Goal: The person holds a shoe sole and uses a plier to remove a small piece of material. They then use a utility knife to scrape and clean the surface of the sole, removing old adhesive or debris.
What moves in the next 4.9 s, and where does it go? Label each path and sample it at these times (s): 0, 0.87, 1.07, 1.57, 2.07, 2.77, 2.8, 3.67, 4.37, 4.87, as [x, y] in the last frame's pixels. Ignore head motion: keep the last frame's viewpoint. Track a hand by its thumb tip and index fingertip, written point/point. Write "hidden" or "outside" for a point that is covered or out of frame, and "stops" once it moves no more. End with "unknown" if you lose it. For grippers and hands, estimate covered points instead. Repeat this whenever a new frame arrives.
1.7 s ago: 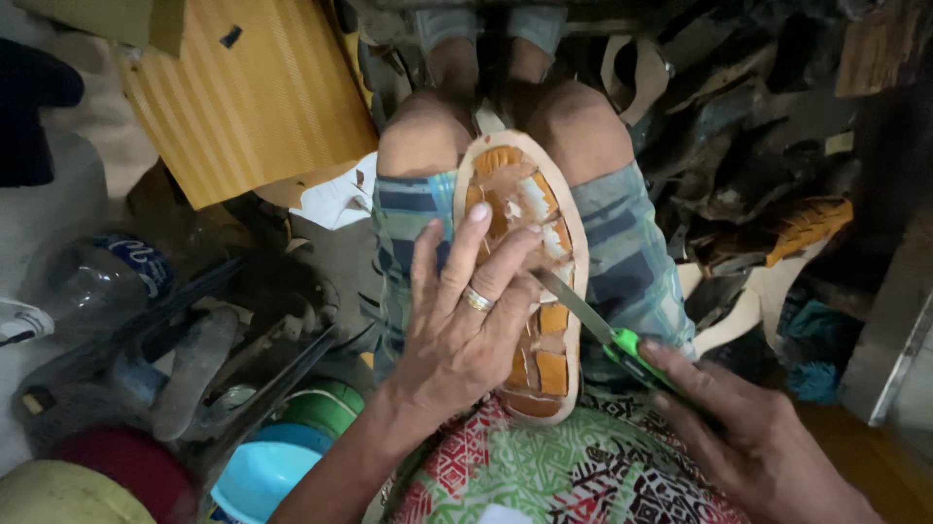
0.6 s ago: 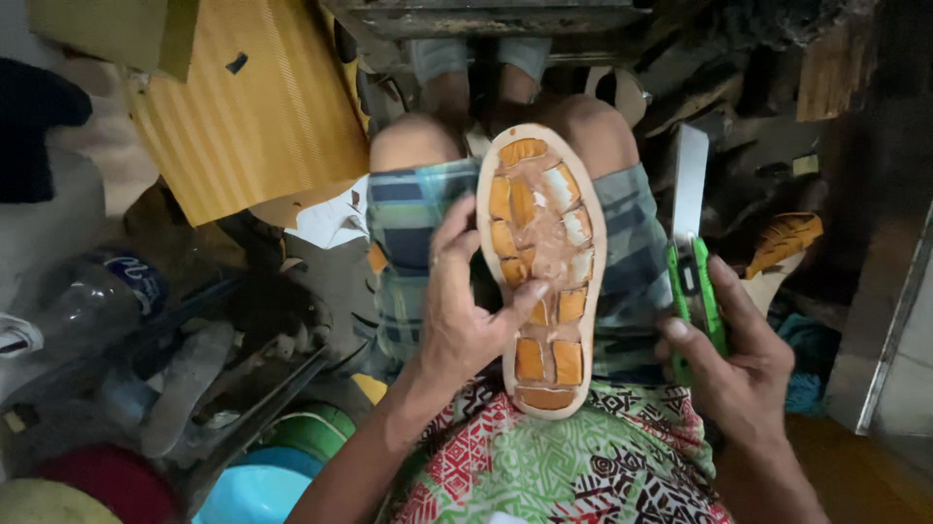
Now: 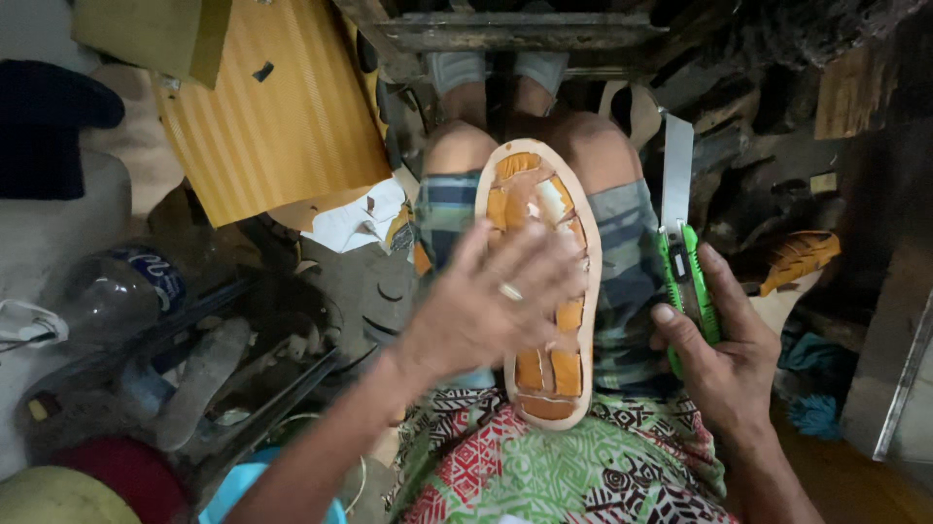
tan sandal sole with orange leather tabs: [542, 282] [585, 283] [582, 285] [553, 299] [546, 296] [547, 297] [548, 296] [541, 298] stops
green utility knife: [678, 253] [700, 263] [701, 270] [646, 344] [648, 351] [623, 337] [622, 334] [617, 341] [633, 357] [627, 360]
left hand: [538, 307]/[544, 239] [546, 278]/[514, 197] [538, 264]/[513, 194] [506, 274]/[513, 239] [500, 283]/[487, 255] [488, 274]/[496, 238] [483, 265]/[508, 231] [471, 261]/[518, 217] [489, 276]/[519, 233] [479, 282]/[506, 235]
right hand: [663, 311]/[710, 248] [686, 321]/[729, 258] [696, 328]/[731, 267] [679, 403]/[665, 335] [680, 409]/[668, 347] [660, 389]/[642, 326] [661, 388]/[642, 326] [661, 392]/[633, 331] [679, 404]/[647, 357] [680, 416]/[644, 356]

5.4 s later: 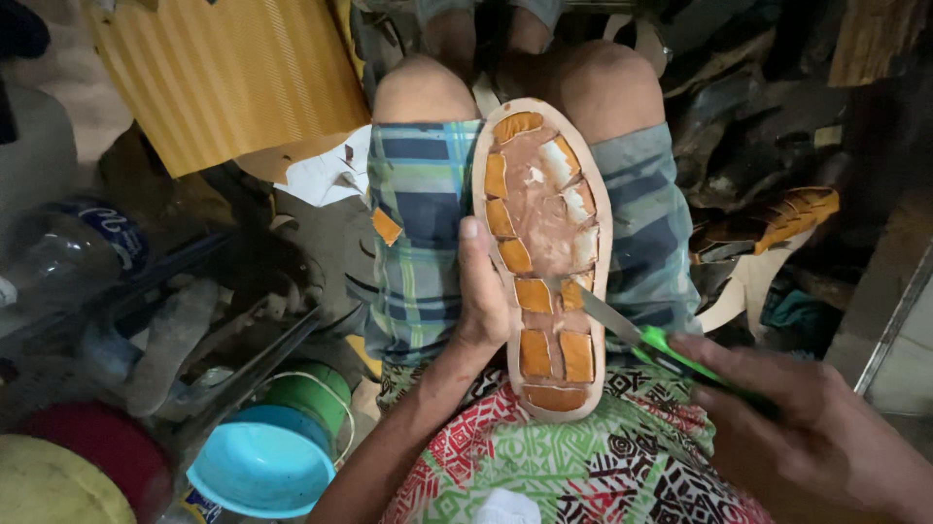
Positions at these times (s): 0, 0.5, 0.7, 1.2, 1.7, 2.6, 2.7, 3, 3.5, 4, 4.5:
green utility knife: [653, 345] [676, 360] [685, 369] [756, 356] [714, 289] [654, 355] [655, 354] [666, 366] [733, 251] [708, 229] [729, 225]
left hand: [468, 220]/[521, 174] [472, 218]/[524, 168] [469, 218]/[526, 169] [516, 301]/[474, 248] [581, 326]/[564, 301] [543, 317]/[540, 319] [542, 315]/[540, 320] [502, 305]/[504, 306] unknown
right hand: [700, 401]/[667, 333] [725, 425]/[694, 360] [721, 441]/[707, 362] [807, 421]/[781, 353] [741, 353]/[747, 291] [707, 420]/[679, 345] [711, 419]/[676, 350] [722, 432]/[685, 356] [720, 330]/[764, 252] [694, 303]/[741, 235] [709, 294]/[760, 228]

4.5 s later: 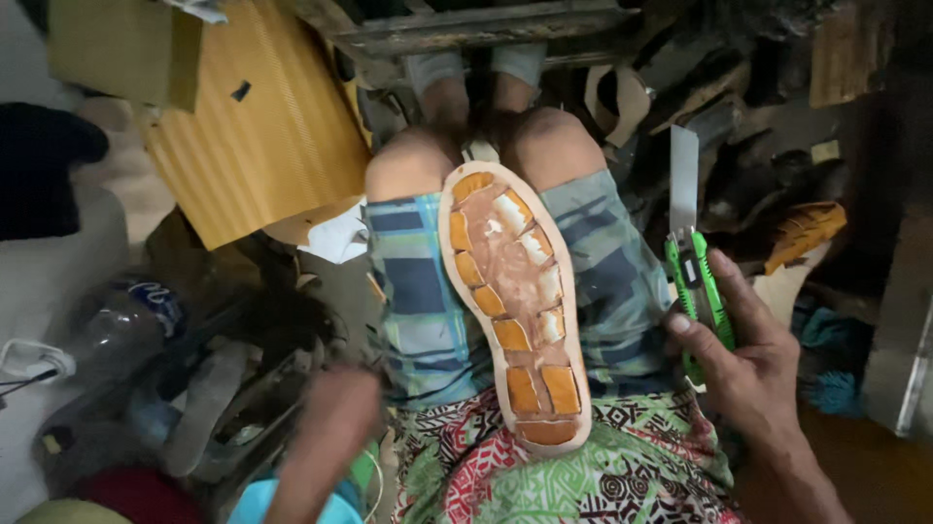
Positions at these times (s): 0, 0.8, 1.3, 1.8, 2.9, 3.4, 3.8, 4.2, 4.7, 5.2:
tan sandal sole with orange leather tabs: [519, 301] [509, 308] [478, 250] [487, 212] [454, 257] [453, 257] [449, 258] [450, 261] [452, 259] [457, 259]
green utility knife: [688, 258] [700, 272] [742, 271] [697, 295] [660, 292] [663, 285] [670, 286] [645, 297] [653, 291] [679, 300]
left hand: [363, 406]/[365, 394] [517, 339]/[603, 331] [488, 291]/[544, 214] [537, 256]/[517, 139] [515, 292]/[468, 172] [501, 275]/[450, 171] [497, 284]/[450, 175] [501, 292]/[458, 175] [502, 291]/[458, 172] [500, 283]/[464, 170]
right hand: [678, 324]/[718, 258] [686, 338]/[729, 274] [719, 344]/[774, 268] [715, 376]/[741, 289] [736, 342]/[691, 274] [741, 331]/[689, 265] [749, 321]/[680, 260] [725, 331]/[657, 273] [745, 329]/[668, 269] [759, 342]/[687, 272]

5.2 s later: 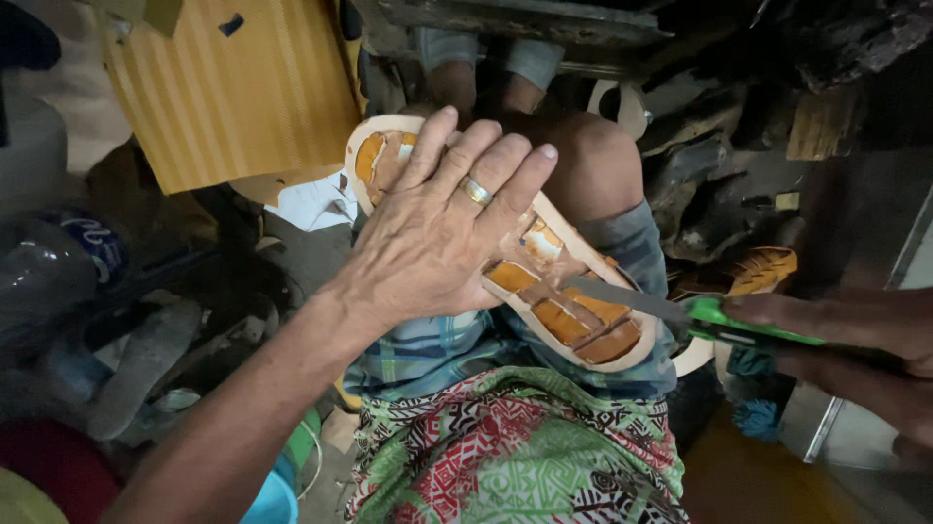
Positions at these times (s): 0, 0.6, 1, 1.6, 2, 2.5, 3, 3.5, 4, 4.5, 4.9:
tan sandal sole with orange leather tabs: [501, 243] [505, 243] [502, 241] [506, 242] [505, 243] [509, 245] [506, 252] [502, 245] [500, 253] [517, 269] [510, 258]
green utility knife: [706, 316] [687, 319] [691, 325] [678, 325] [676, 328] [681, 336] [705, 348] [712, 341] [702, 372] [640, 423] [646, 412]
left hand: [550, 273]/[548, 152] [536, 268]/[553, 150] [554, 284]/[553, 149] [565, 286]/[552, 149] [560, 294]/[555, 151] [576, 283]/[557, 152] [541, 268]/[555, 160] [543, 274]/[553, 158] [524, 287]/[553, 184] [509, 311]/[591, 250] [534, 365]/[546, 315]
right hand: [776, 364]/[719, 290] [761, 373]/[711, 298] [755, 385]/[712, 311] [744, 391]/[704, 317] [739, 394]/[701, 316] [746, 399]/[704, 325] [771, 399]/[721, 327] [784, 396]/[732, 328] [763, 429]/[718, 356] [688, 475]/[660, 418] [681, 470]/[654, 414]

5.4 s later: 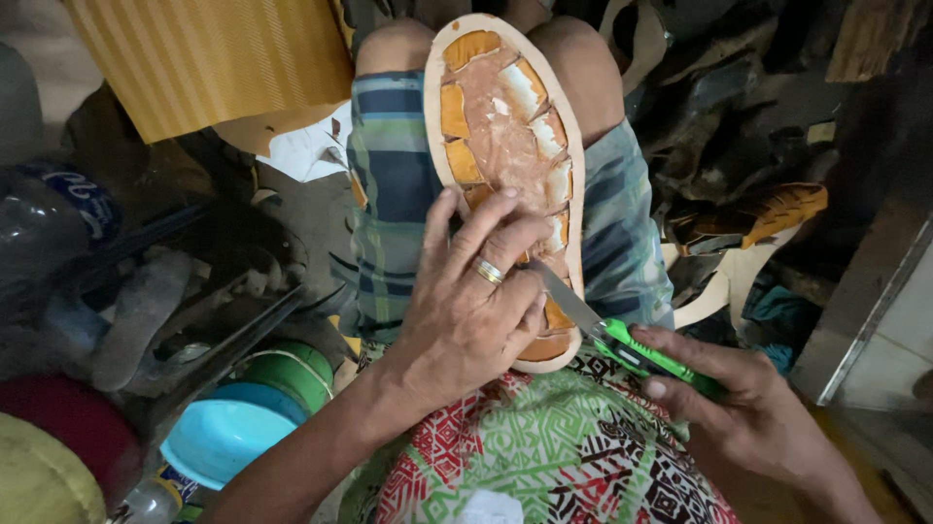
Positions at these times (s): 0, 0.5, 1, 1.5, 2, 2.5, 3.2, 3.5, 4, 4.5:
tan sandal sole with orange leather tabs: [513, 189] [515, 189] [523, 188] [522, 186] [527, 184] [527, 186] [533, 186] [537, 183] [544, 183] [537, 196]
green utility knife: [615, 339] [616, 346] [618, 355] [613, 361] [617, 367] [612, 370] [611, 370] [611, 369] [710, 350] [713, 294]
left hand: [541, 277]/[531, 282] [531, 300]/[521, 305] [528, 295]/[515, 305] [524, 299]/[517, 308] [523, 308]/[554, 290] [517, 304]/[563, 282] [525, 305]/[562, 289] [526, 306]/[540, 305] [329, 132]/[333, 167] [484, 264]/[610, 291]
right hand: [659, 397]/[640, 335] [656, 395]/[633, 342] [659, 399]/[636, 344] [660, 411]/[637, 360] [652, 418]/[632, 363] [651, 426]/[630, 366] [651, 424]/[628, 360] [653, 421]/[632, 364] [732, 404]/[738, 345] [717, 335]/[733, 287]

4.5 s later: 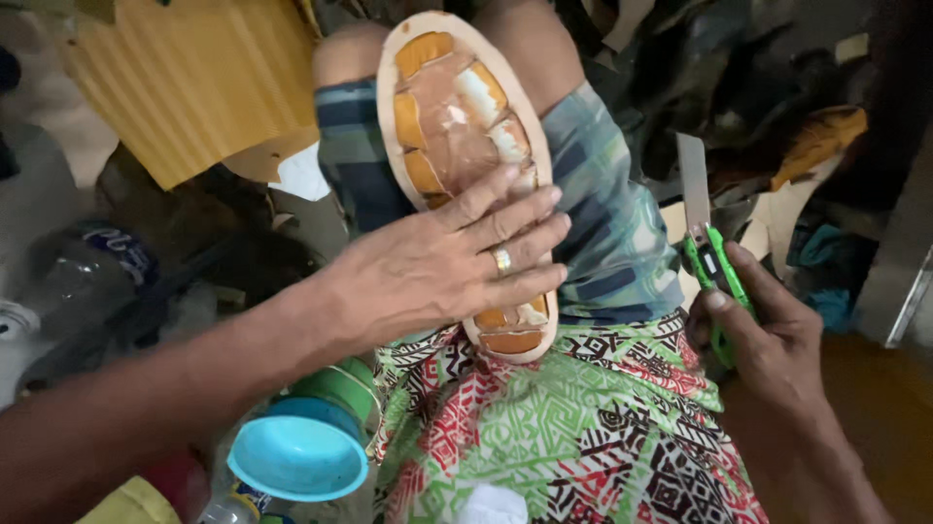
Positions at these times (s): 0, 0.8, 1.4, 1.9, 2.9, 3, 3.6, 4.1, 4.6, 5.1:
tan sandal sole with orange leather tabs: [478, 186] [487, 121] [484, 131] [471, 141] [469, 134] [470, 134] [470, 131] [470, 132] [469, 126] [466, 133]
green utility knife: [706, 255] [799, 206] [687, 205] [714, 204] [724, 197] [730, 202] [722, 201] [719, 147] [709, 143] [705, 150]
left hand: [446, 262]/[570, 272] [594, 172]/outside [622, 164]/[551, 8] [622, 152]/outside [615, 160]/outside [609, 169]/outside [631, 155]/outside [619, 157]/outside [642, 147]/outside [644, 166]/outside
right hand: [713, 299]/[729, 244] [780, 303]/[842, 207] [690, 284]/[722, 200] [720, 296]/[755, 197] [737, 289]/[764, 185] [741, 295]/[770, 199] [732, 295]/[763, 203] [739, 257]/[771, 138] [736, 254]/[762, 133] [738, 255]/[754, 136]

